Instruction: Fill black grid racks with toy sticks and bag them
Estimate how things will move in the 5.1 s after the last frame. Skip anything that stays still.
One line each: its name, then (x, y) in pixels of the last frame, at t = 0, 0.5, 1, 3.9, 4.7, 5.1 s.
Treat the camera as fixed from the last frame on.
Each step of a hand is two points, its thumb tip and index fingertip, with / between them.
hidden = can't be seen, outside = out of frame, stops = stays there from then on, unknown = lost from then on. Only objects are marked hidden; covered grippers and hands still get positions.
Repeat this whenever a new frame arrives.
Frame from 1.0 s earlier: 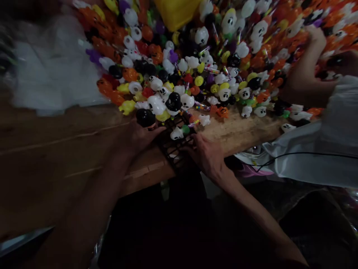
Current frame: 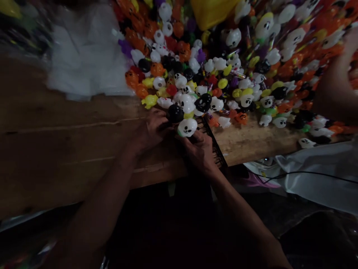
black grid rack: (200, 143) (198, 146) (200, 145) (195, 156) stops
white ghost stick with green collar: (187, 128) (189, 132) (182, 132) (177, 130) stops
candy stick with purple collar: hidden hidden hidden hidden (252, 79) (218, 118)
orange pumpkin head: hidden hidden hidden hidden (183, 13) (207, 107)
left hand: (173, 126)/(171, 127) (173, 126)/(175, 125) (173, 138)/(177, 126) (160, 126)/(162, 113) outside/(186, 15) unknown
right hand: (180, 135)/(178, 136) (181, 135)/(183, 135) (177, 135)/(179, 136) (211, 54)/(211, 57) (258, 88)/(243, 91) (224, 133)/(214, 122)

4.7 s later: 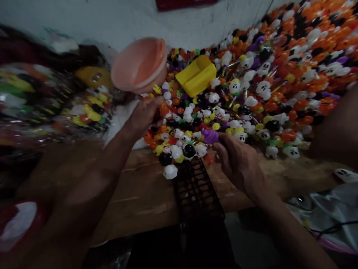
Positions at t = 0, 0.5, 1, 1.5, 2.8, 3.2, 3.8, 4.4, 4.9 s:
candy stick with purple collar: (210, 136) (177, 172) (194, 197) (244, 211) hidden (232, 141) (241, 152) (246, 147) (233, 139)
orange pumpkin head: (164, 109) (159, 172) hidden hidden hidden (225, 140) (233, 148) (238, 147) (227, 142)
left hand: (164, 96)/(167, 108) (160, 152)/(168, 163) unknown
right hand: (213, 142)/(209, 142) (176, 184)/(181, 172) (196, 206)/(200, 200) (244, 232)/(235, 225) (232, 138)/(235, 125) (232, 154)/(230, 142) (259, 147)/(271, 143) (252, 145)/(252, 146) (237, 142)/(240, 141)

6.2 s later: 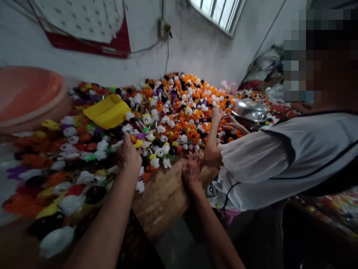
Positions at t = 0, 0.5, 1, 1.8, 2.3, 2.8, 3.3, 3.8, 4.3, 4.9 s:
candy stick with purple collar: (140, 137) (169, 158) (161, 156) (150, 240) (127, 259) (134, 253) (139, 249) (149, 229) (163, 219) (163, 214)
orange pumpkin head: (133, 139) (156, 159) (154, 158) (137, 249) outside (117, 259) (125, 252) (135, 235) (151, 221) (153, 215)
left hand: (126, 133)/(131, 135) (159, 150)/(158, 151) (153, 148)/(156, 154) (143, 238)/(141, 229) (107, 252)/(119, 236) unknown
right hand: (188, 162)/(188, 152) (189, 161)/(185, 156) (166, 185)/(160, 179) (164, 187)/(168, 179) (156, 181)/(160, 183) (156, 171)/(156, 175) (168, 191)/(166, 193) (171, 155)/(168, 145) (177, 180)/(170, 173) (177, 150)/(177, 150)

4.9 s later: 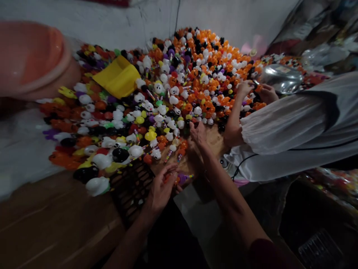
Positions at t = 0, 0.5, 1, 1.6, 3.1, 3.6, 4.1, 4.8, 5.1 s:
candy stick with purple collar: (182, 179) (178, 179) (182, 187) (180, 182) (146, 180) (124, 175) (123, 175) (124, 177) (116, 182)
orange pumpkin head: (173, 179) (163, 180) (170, 189) (168, 184) (137, 173) (124, 168) (121, 169) (122, 169) (102, 180)
left hand: (182, 171)/(177, 166) (176, 171)/(174, 168) (182, 180)/(179, 174) (178, 176)/(175, 172) unknown
right hand: (192, 126)/(191, 126) (193, 129)/(193, 134) (208, 136)/(207, 138) (201, 144)/(202, 140) (146, 186)/(145, 187) (123, 178)/(121, 180) (122, 177)/(123, 177) (121, 179)/(122, 179) (134, 175)/(133, 169)

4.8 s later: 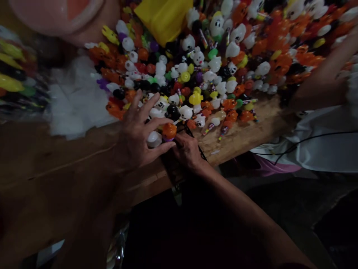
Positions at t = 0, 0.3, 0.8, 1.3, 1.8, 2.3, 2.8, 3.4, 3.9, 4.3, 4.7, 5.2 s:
orange pumpkin head: (169, 131) (154, 139) stops
cream chick toy stick: (218, 118) (218, 118) (214, 124) (213, 130) (210, 128) (182, 129) (172, 131) hidden hidden hidden hidden hidden
orange cat toy stick: (228, 123) (228, 123) (228, 123) (228, 123) (228, 123) (228, 123) (228, 123) (230, 121) (226, 121) (195, 124) (191, 126) (187, 128)
left hand: (171, 141)/(168, 121) (168, 133)/(167, 122) (164, 137)/(167, 126) (162, 139)/(162, 132) (162, 135)/(161, 129) (159, 134)/(160, 128) (164, 142)/(160, 131) (186, 135)/(189, 115) (186, 132)/(190, 112) (183, 128)/(190, 112) (190, 139)/(202, 111) (192, 134)/(193, 104)
right hand: (165, 141)/(165, 141) (179, 140)/(177, 134) (208, 137)/(205, 134) (218, 147)/(215, 141) (197, 146)/(197, 144) (177, 142)/(174, 144) (175, 142)/(174, 144) (220, 133)/(224, 134) (223, 140)/(222, 135) (188, 137)/(186, 137) (187, 140)/(184, 140) (185, 139)/(184, 141)

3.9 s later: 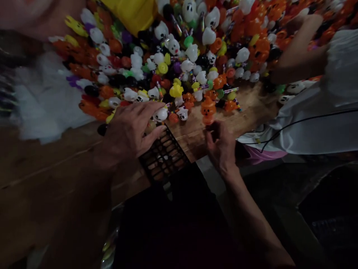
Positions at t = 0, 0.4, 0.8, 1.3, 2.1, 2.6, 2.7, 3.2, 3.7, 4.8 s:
orange cat toy stick: (208, 112) (175, 117) (172, 120) (167, 121) (172, 107) stops
orange toy stick with black collar: (230, 106) (230, 106) (230, 106) (230, 106) (231, 108) (200, 133) (201, 134) (203, 119) (167, 154) (159, 176)
orange pumpkin stick with green collar: (212, 97) (212, 97) (212, 97) (212, 97) (212, 97) (212, 97) (212, 97) (213, 103) (213, 101) (162, 138)
left hand: (162, 125)/(166, 104) (158, 120)/(166, 104) (167, 131)/(175, 102) (171, 127)/(170, 96) (187, 158)/(189, 142) (182, 153)/(182, 143) (182, 153)/(183, 144) (209, 129)/(206, 117) (175, 156)/(174, 137) (159, 178)/(160, 170)
right hand: (205, 131)/(204, 126) (168, 131)/(167, 131) (168, 133)/(166, 133) (167, 133)/(167, 135) (227, 111)/(229, 103) (205, 124)/(206, 126) (219, 115)/(214, 115) (219, 101)/(216, 97) (216, 109)/(216, 107) (152, 149)/(162, 151)

